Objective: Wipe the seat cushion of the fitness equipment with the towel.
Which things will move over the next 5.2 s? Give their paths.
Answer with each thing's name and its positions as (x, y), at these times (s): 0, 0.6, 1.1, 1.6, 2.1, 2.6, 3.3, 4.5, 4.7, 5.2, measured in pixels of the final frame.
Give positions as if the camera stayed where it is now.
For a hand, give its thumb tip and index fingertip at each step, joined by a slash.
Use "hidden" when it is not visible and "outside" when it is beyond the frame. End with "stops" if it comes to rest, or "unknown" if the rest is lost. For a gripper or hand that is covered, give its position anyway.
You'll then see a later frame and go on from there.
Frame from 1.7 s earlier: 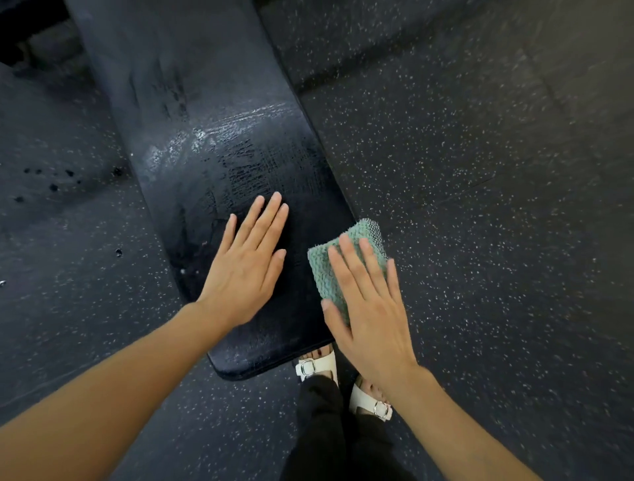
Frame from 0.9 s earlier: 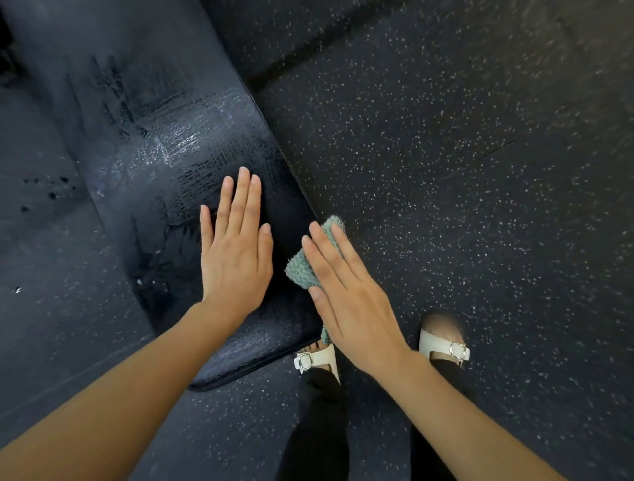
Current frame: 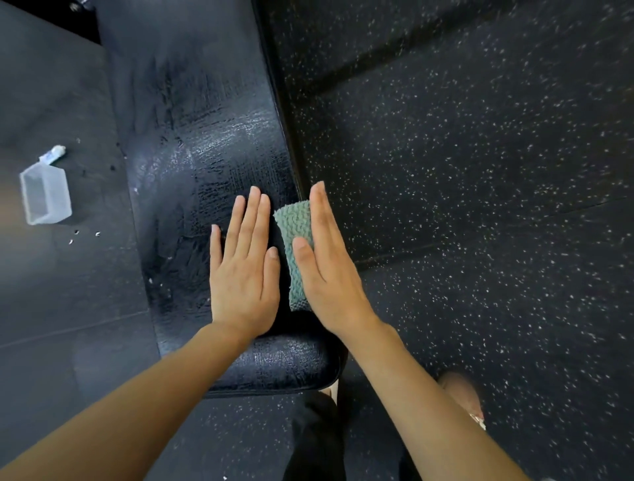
green knitted towel: (305, 250) (304, 253) (302, 256) (296, 223) (303, 263) (275, 165) (271, 159) (258, 76) (264, 96) (255, 68)
left hand: (267, 243)/(259, 196) (268, 243)/(259, 198) (269, 243)/(260, 197) (264, 241)/(257, 196) (259, 216)/(257, 169) (230, 124)/(232, 77) (232, 126)/(235, 81) (233, 117)/(234, 73) (230, 112)/(234, 72) (212, 53)/(218, 11)
right hand: (297, 235)/(318, 188) (294, 243)/(307, 190) (295, 257)/(305, 205) (292, 212)/(299, 162) (298, 255)/(305, 204) (276, 147)/(284, 102) (269, 150)/(277, 104) (253, 75)/(259, 28) (259, 103)/(267, 52) (252, 63)/(256, 19)

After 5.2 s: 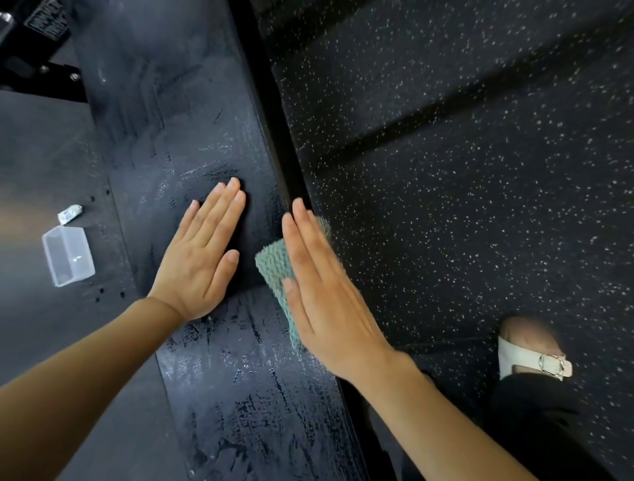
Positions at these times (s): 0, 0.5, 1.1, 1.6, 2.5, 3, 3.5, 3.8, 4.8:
green knitted towel: (294, 278) (301, 295) (274, 208) (286, 248) (272, 196) (245, 113) (253, 137) (249, 123) (239, 81)
left hand: (241, 241)/(243, 188) (242, 240)/(242, 186) (242, 239)/(238, 185) (241, 237)/(237, 182) (225, 231)/(234, 180) (207, 163)/(214, 116) (201, 141)/(203, 94) (200, 133)/(200, 87) (197, 130)/(200, 85)
right hand: (290, 271)/(291, 214) (293, 298)/(295, 239) (268, 200)/(269, 144) (282, 246)/(281, 188) (266, 200)/(265, 141) (241, 103)/(244, 47) (251, 140)/(249, 83) (247, 119)/(243, 64) (231, 85)/(224, 23)

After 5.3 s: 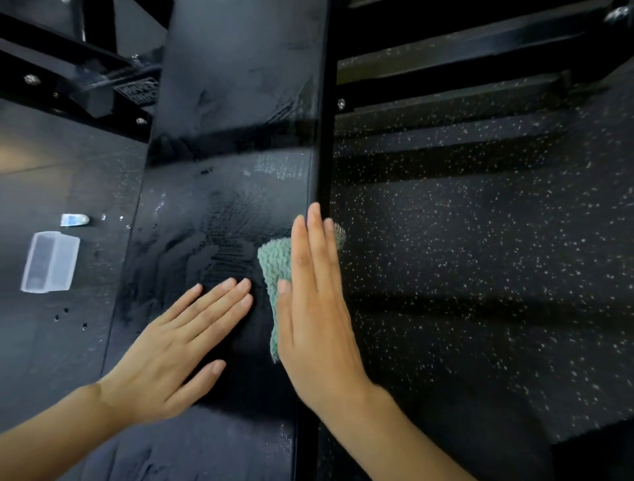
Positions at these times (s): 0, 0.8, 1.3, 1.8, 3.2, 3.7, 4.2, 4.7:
green knitted towel: (295, 286) (304, 185) (300, 198) (308, 134) (312, 119) (316, 60) (314, 88) (317, 37)
left hand: (233, 345)/(253, 285) (259, 239)/(272, 179) (257, 184)/(265, 132) (260, 148)/(272, 99) (270, 82)/(284, 34) (271, 69)/(284, 23) (271, 58)/(286, 13) (271, 47)/(284, 2)
right hand: (286, 278)/(302, 218) (300, 163)/(314, 109) (289, 185)/(297, 127) (294, 114)/(310, 57) (294, 105)/(308, 47) (306, 33)/outside (300, 73)/(315, 16) (307, 9)/outside

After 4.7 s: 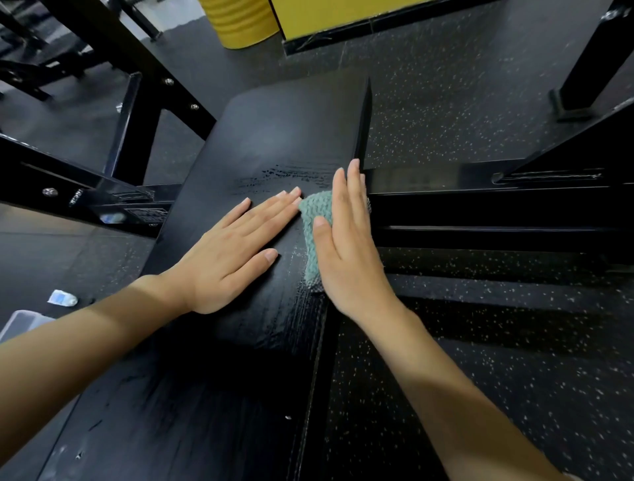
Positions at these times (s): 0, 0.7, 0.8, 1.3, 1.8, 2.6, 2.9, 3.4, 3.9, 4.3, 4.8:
green knitted towel: (329, 236) (326, 259) (328, 245) (338, 185) (332, 212) (335, 187) (338, 167) (345, 138) (343, 139) (348, 109) (342, 124)
left hand: (275, 246)/(297, 200) (278, 228)/(299, 184) (278, 226)/(299, 182) (279, 221)/(298, 177) (281, 216)/(297, 171) (282, 210)/(298, 167) (283, 210)/(299, 167) (285, 210)/(300, 164) (286, 209)/(300, 160) (286, 205)/(299, 158) (286, 204)/(295, 154)
right hand: (320, 214)/(343, 167) (314, 240)/(339, 188) (319, 224)/(341, 175) (331, 166)/(355, 127) (320, 191)/(339, 143) (315, 178)/(342, 129) (331, 148)/(346, 107) (336, 125)/(350, 89) (338, 123)/(349, 89) (336, 94)/(345, 68) (320, 126)/(321, 102)

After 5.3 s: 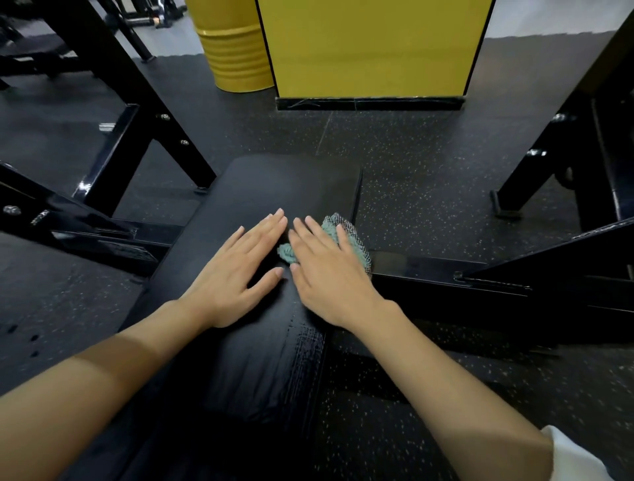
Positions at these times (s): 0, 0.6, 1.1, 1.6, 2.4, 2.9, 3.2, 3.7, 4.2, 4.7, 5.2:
green knitted towel: (327, 247) (326, 252) (290, 265) (231, 271) (225, 243) (224, 240) (227, 231) (228, 217) (199, 244) (193, 236) (191, 243)
left hand: (280, 267)/(285, 218) (359, 262)/(357, 220) (297, 281)/(311, 233) (242, 286)/(246, 236) (241, 252)/(237, 210) (238, 248)/(236, 210) (245, 234)/(231, 201) (243, 221)/(232, 187) (214, 251)/(209, 218) (206, 238)/(198, 211) (198, 240)/(193, 215)
right hand: (292, 257)/(292, 220) (363, 249)/(364, 211) (335, 254)/(327, 216) (284, 268)/(286, 227) (260, 274)/(279, 226) (260, 273)/(283, 235) (263, 272)/(283, 232) (260, 265)/(278, 224) (266, 226)/(262, 200) stops

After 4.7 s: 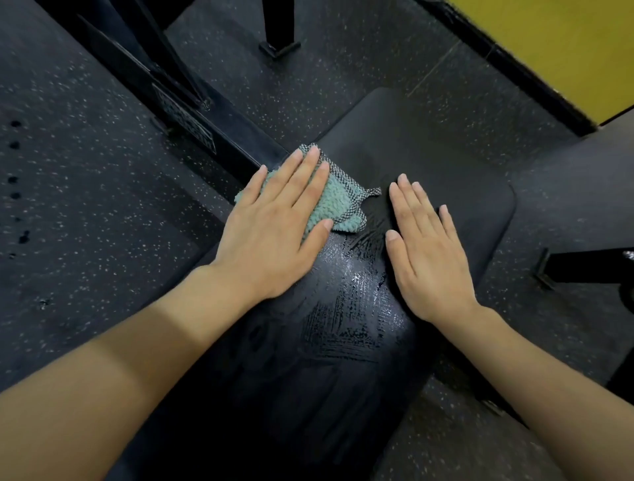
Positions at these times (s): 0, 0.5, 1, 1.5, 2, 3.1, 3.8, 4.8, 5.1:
green knitted towel: (307, 194) (301, 202) (323, 174) (309, 182) (343, 147) (339, 146) (355, 124) (325, 151) (296, 188)
left hand: (329, 215)/(323, 157) (319, 214)/(315, 160) (340, 181)/(325, 121) (327, 196)/(316, 132) (347, 144)/(330, 97) (331, 138)/(341, 106) (343, 119)/(347, 103) (308, 154)/(318, 128) (285, 188)/(292, 149)
right hand: (394, 229)/(394, 184) (392, 229)/(391, 183) (393, 229)/(392, 184) (393, 227)/(392, 183) (387, 228)/(387, 182) (372, 203)/(369, 159) (367, 187)/(363, 148) (371, 189)/(364, 147) (360, 196)/(363, 151)

